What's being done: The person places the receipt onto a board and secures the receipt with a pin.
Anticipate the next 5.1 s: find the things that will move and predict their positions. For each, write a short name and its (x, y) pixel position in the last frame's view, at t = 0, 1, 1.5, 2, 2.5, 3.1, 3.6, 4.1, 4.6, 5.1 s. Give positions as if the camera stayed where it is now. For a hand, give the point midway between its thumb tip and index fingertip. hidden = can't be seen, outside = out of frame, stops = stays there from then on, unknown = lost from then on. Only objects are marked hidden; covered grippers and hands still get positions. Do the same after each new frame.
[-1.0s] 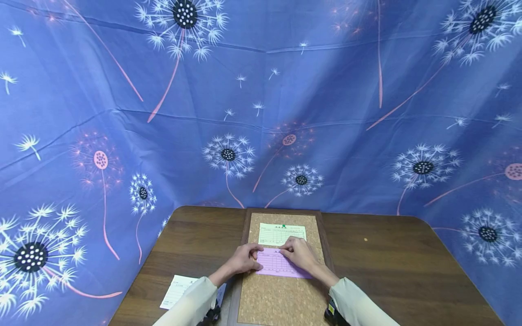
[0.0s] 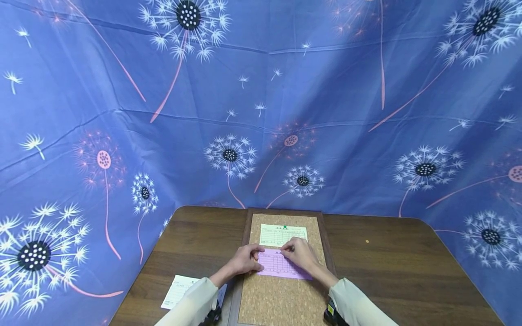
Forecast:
left hand: (268, 264) (268, 264) (269, 263) (268, 263) (267, 263) (267, 264) (268, 264) (267, 269) (241, 267) (204, 273)
right hand: (287, 254) (286, 254) (289, 256) (291, 260) (298, 265) (331, 261) (338, 269) stops

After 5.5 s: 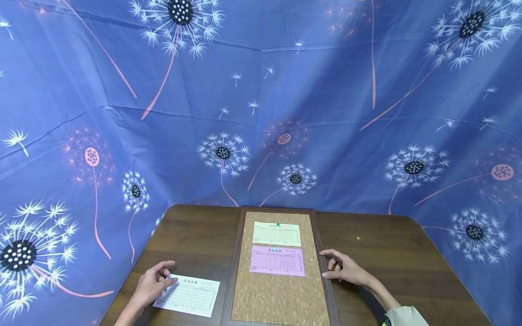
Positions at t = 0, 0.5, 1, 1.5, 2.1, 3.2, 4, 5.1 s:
white paper receipt: (187, 295) (187, 295) (186, 292) (186, 294) (190, 287) (190, 284) (193, 266) (238, 268)
left hand: (177, 276) (169, 278) (170, 281) (171, 287) (170, 290) (168, 286) (173, 273) (221, 269)

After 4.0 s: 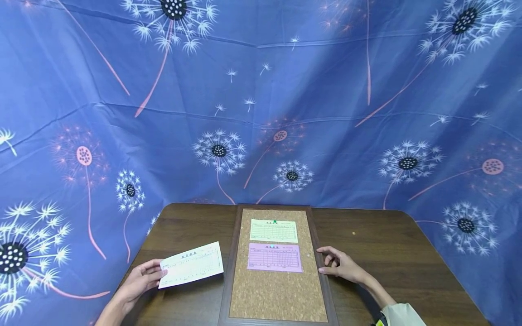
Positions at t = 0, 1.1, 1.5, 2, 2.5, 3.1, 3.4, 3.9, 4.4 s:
white paper receipt: (191, 265) (239, 265) (256, 270) (269, 276) (275, 280) (274, 278) stops
left hand: (170, 272) (219, 267) (235, 270) (248, 273) (253, 275) (252, 273) stops
right hand: (325, 263) (325, 263) (325, 263) (325, 263) (325, 263) (321, 257) (312, 263) (304, 271) (307, 272)

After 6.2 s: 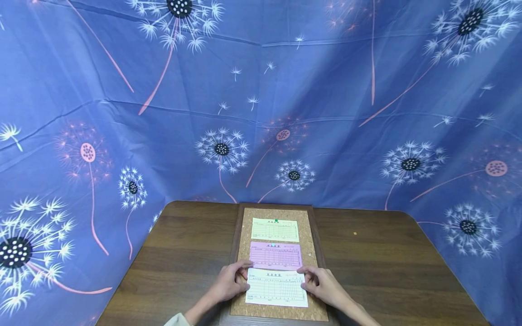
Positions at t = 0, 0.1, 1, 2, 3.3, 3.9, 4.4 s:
small orange push pin: (355, 233) (355, 233) (355, 233) (355, 233) (357, 232) (353, 235) (339, 242)
left hand: (256, 280) (256, 281) (256, 289) stops
right hand: (306, 282) (305, 283) (304, 285) (360, 244) (365, 237) (363, 241) (348, 247)

